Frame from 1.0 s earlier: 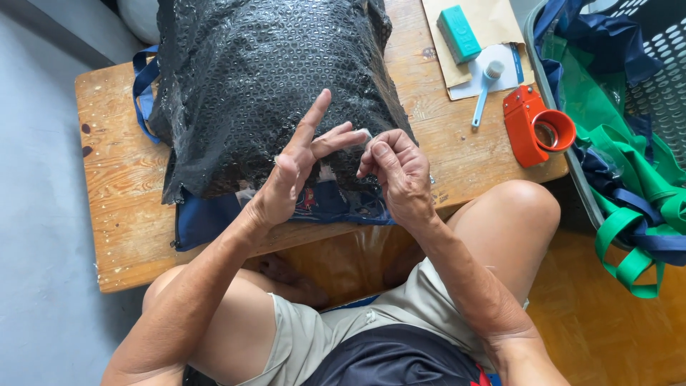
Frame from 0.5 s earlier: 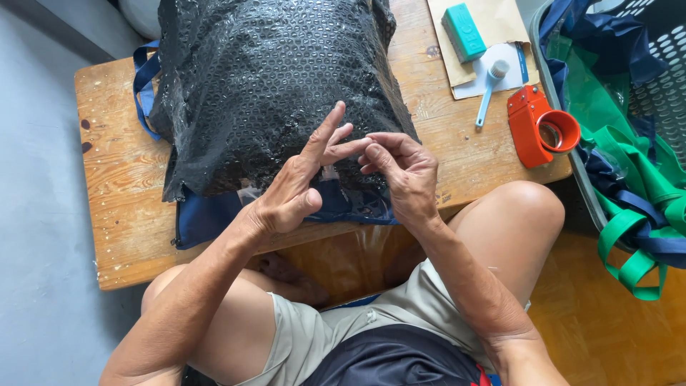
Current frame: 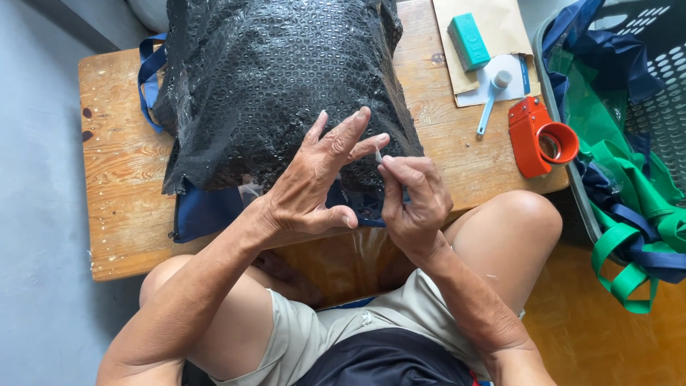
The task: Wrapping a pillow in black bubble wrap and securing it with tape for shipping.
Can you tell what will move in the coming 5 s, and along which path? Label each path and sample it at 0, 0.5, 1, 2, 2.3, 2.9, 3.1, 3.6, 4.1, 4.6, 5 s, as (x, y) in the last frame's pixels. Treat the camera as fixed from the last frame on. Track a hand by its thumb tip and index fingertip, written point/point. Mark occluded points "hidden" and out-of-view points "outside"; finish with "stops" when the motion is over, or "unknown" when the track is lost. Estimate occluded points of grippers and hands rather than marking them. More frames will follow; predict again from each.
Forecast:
small piece of clear tape: (378, 155) (406, 173) (408, 187) (392, 183) (387, 185) (391, 183) (389, 179) hidden hidden hidden hidden
pillow in blue bag and black bubble wrap: (285, 91) (285, 91) (285, 91) (295, 102) (295, 101) (292, 100) (287, 98) (294, 106) (278, 116) (296, 115) (289, 109)
left hand: (357, 226)/(367, 119) (354, 161)/(327, 100) (385, 216)/(378, 224) (375, 176)/(374, 186) (375, 175)/(375, 181) (382, 179)/(364, 193) (379, 179)/(369, 191) (389, 186)/(376, 188) (390, 191)/(370, 200) (382, 190)/(375, 187) (386, 192)/(378, 188)
right hand: (383, 167)/(386, 160) (416, 192)/(428, 180) (423, 180)/(420, 176) (396, 171)/(402, 179) (389, 171)/(396, 179) (389, 166)/(388, 166) (400, 164)/(441, 132) (381, 182)/(427, 154) (400, 168)/(420, 158) (387, 177)/(413, 153) (396, 182)/(417, 158)

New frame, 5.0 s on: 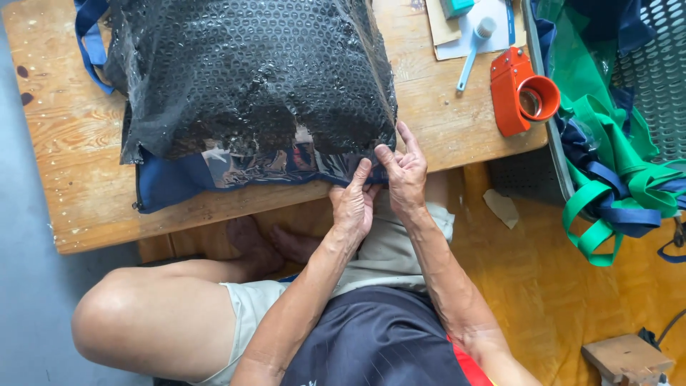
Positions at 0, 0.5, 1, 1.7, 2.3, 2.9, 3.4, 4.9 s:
pillow in blue bag and black bubble wrap: (255, 62) (255, 56) (256, 39) (249, 44) (256, 25) (255, 37) (259, 37) (263, 15)
left hand: (367, 160)/(359, 156) (378, 162)/(360, 155) (384, 164)/(369, 155) (186, 194)/(206, 197) (41, 335)/(6, 325) (173, 261)/(181, 276) (182, 251)/(179, 262) (232, 276)/(221, 304)
right hand: (379, 148)/(401, 123) (373, 143)/(394, 126) (374, 151)/(396, 120) (376, 154)/(403, 110) (368, 150)/(395, 108) (373, 148)/(398, 108) (373, 149)/(398, 110) (380, 148)/(414, 108)

